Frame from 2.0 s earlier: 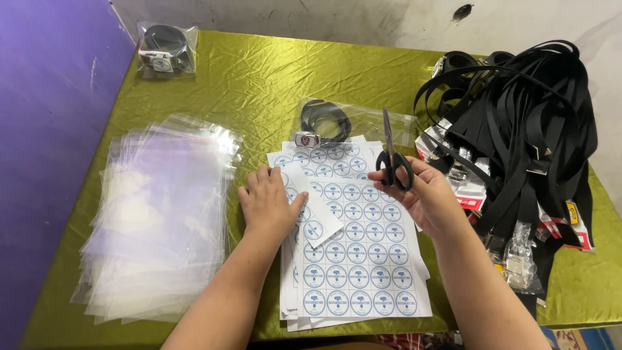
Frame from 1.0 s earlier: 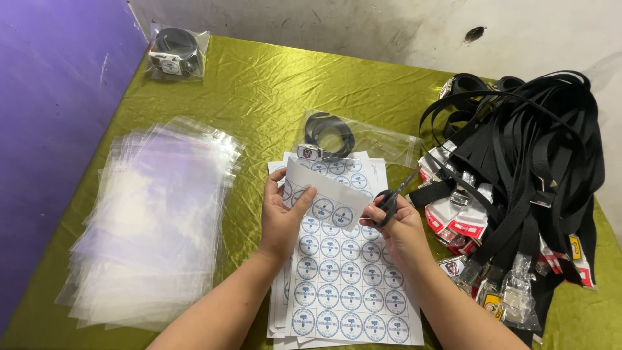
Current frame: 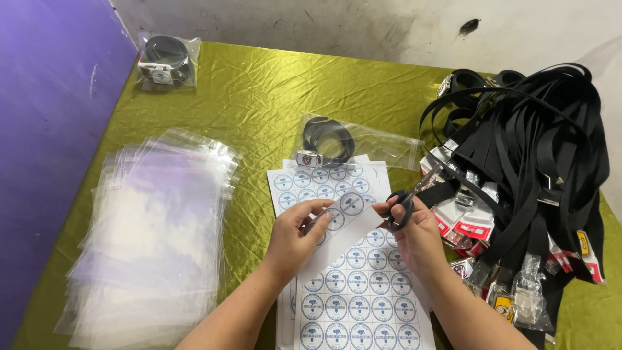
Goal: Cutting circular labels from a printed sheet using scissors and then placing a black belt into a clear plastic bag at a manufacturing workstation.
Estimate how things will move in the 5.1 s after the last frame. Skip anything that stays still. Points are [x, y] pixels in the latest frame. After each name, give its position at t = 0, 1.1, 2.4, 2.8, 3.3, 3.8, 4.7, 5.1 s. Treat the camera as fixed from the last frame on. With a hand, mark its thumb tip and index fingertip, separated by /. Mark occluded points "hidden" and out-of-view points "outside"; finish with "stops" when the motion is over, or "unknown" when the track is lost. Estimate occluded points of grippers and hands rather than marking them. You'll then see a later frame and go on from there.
black-handled scissors: [406, 200] [402, 207] [437, 195] [428, 195] [421, 196] [387, 216] [352, 245] [349, 247]
strip of four round blue labels: [335, 227] [334, 213] [358, 196] [365, 238] [364, 248] [307, 194] [280, 222] [281, 225]
left hand: [332, 215]/[334, 204] [346, 228]/[347, 224] [332, 221]/[324, 196] [349, 237]/[356, 264] [361, 260]/[333, 261] [330, 215]/[322, 198] [317, 215]/[315, 212] [323, 221]/[333, 220]
right hand: [393, 204]/[390, 202] [379, 216]/[387, 209] [413, 195]/[421, 194] [402, 199]/[412, 194] [396, 201]/[405, 195] [367, 229]/[370, 220] [353, 257]/[336, 255] [350, 257]/[326, 240]

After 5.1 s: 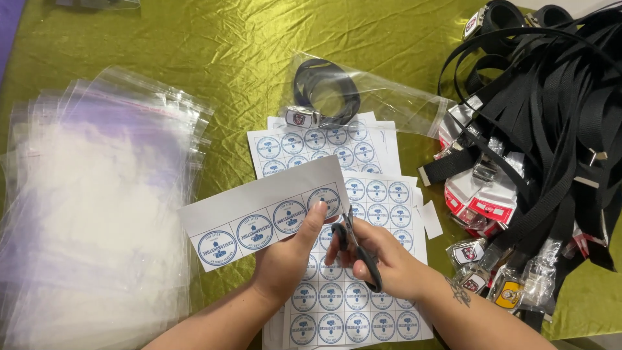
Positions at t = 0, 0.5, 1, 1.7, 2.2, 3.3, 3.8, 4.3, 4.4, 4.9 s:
black-handled scissors: [354, 245] [353, 244] [353, 243] [352, 240] [350, 238] [351, 236] [352, 234] [354, 233] stops
left hand: [321, 210]/[331, 204] [324, 215]/[326, 200] [324, 213]/[326, 198] [324, 214]/[322, 191] [324, 214]/[318, 186] [324, 213]/[322, 192] [326, 213]/[326, 194] [330, 215]/[330, 193] [330, 215]/[329, 190] [334, 218]/[331, 192]
right hand: [357, 266]/[323, 230] [356, 266]/[323, 230] [355, 265]/[332, 248] [353, 263]/[333, 249] [346, 257]/[338, 253] [338, 254]/[345, 253] [338, 253]/[345, 248] [341, 251]/[347, 248] stops

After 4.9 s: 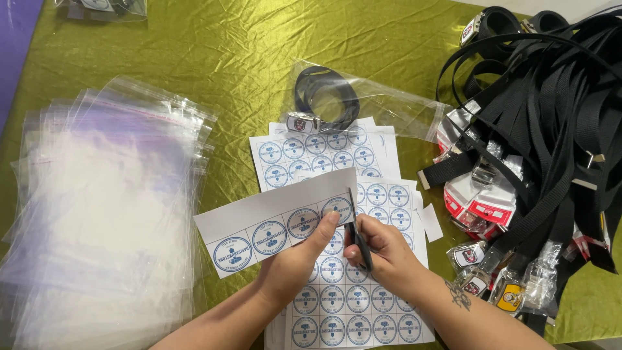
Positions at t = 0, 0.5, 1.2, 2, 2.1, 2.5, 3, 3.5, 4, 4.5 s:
black-handled scissors: [357, 231] [358, 230] [349, 234] [347, 245] [348, 245] [349, 245] [349, 244] stops
strip of four round blue labels: [277, 222] [280, 221] [292, 149] [306, 154] stops
left hand: [334, 219]/[331, 195] [336, 219]/[336, 196] [307, 198]/[303, 178] [321, 205]/[315, 190] [325, 207]/[319, 196] [324, 207]/[319, 196] [327, 208]/[316, 206] [325, 207]/[320, 185] [324, 206]/[319, 181] [323, 206]/[316, 178]
right hand: [343, 249]/[349, 248] [346, 248]/[353, 247] [338, 254]/[348, 253] [346, 265]/[340, 258] [347, 264]/[339, 257] [348, 266]/[342, 257] [348, 265]/[342, 258] [348, 264]/[343, 258] [341, 260]/[345, 259] [338, 259]/[350, 259]

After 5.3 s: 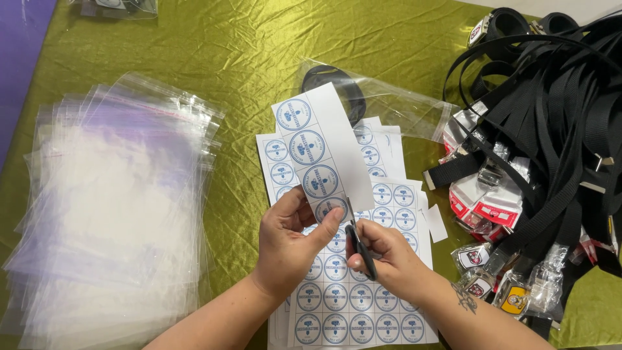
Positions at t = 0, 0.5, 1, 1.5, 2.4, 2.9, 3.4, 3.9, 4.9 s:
black-handled scissors: [356, 239] [353, 242] [353, 243] [355, 243] [357, 248] stops
strip of four round blue labels: [323, 157] [312, 164] [311, 164] [317, 169] [315, 180] [316, 181] [318, 183] [325, 187] [320, 197]
left hand: [340, 215]/[334, 195] [324, 205]/[322, 200] [322, 204]/[323, 193] [327, 206]/[327, 202] [324, 208]/[319, 183] [325, 207]/[325, 181] [327, 209]/[326, 183] [334, 211]/[332, 191] [325, 209]/[326, 197]
right hand: [347, 258]/[353, 254] [343, 261]/[353, 259] [342, 263]/[355, 260] [343, 262]/[356, 259] [341, 263]/[361, 262] [345, 264]/[362, 260] [345, 263]/[365, 260] [348, 261]/[368, 257] [344, 266]/[369, 256]

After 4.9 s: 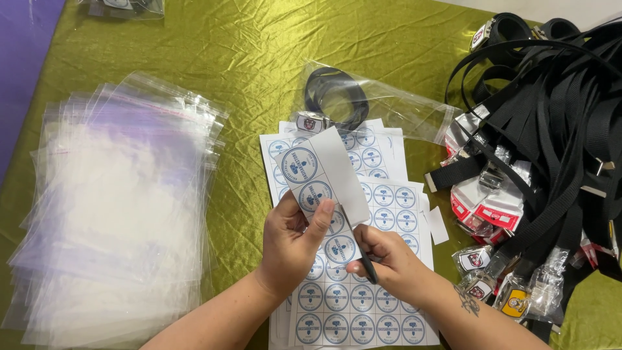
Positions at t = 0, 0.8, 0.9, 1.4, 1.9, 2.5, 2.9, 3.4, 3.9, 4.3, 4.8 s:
strip of four round blue labels: [324, 196] [331, 198] [331, 198] [337, 201] [324, 211] [329, 219] [328, 218] [334, 222] [335, 221] [332, 230] [336, 234]
left hand: [329, 208]/[330, 196] [336, 211]/[336, 207] [336, 213]/[336, 210] [341, 214]/[342, 196] [319, 198]/[322, 176] [329, 208]/[333, 196] [329, 208]/[333, 194] [336, 211]/[340, 204] [335, 212]/[339, 199] [327, 207]/[320, 223] [334, 212]/[328, 225]
right hand: [346, 266]/[371, 256] [347, 263]/[373, 256] [346, 262]/[373, 255] [348, 261]/[360, 254] [345, 266]/[370, 258] [347, 269]/[364, 256] [348, 270]/[368, 256] [353, 266]/[363, 258] [353, 269]/[370, 256] [351, 265]/[364, 259] [350, 256]/[357, 256]

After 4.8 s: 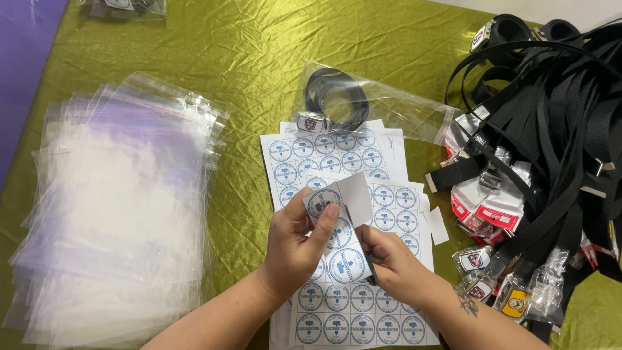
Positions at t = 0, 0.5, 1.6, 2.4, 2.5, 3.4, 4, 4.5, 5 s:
black-handled scissors: [364, 253] [365, 253] [367, 255] [368, 257] [368, 257] [364, 244] [362, 235] [407, 206] [492, 184]
strip of four round blue labels: [337, 234] [338, 235] [341, 244] [345, 255] [345, 255] [347, 259] [339, 243] [330, 226] [329, 214]
blank white paper offcut: hidden hidden hidden hidden hidden hidden [363, 204] [351, 206] [452, 212]
left hand: [335, 212]/[329, 226] [334, 212]/[326, 225] [335, 214]/[333, 226] [335, 216]/[341, 217] [335, 216]/[341, 217] [339, 217]/[341, 225] [348, 215]/[341, 210] [326, 194]/[316, 190] [315, 184]/[306, 184]
right hand: [350, 257]/[358, 257] [354, 254]/[373, 256] [355, 253]/[371, 257] [352, 255]/[368, 259] [355, 254]/[369, 258] [351, 257]/[364, 258] [353, 257]/[350, 250] [367, 223]/[381, 209] [474, 209]/[491, 195]

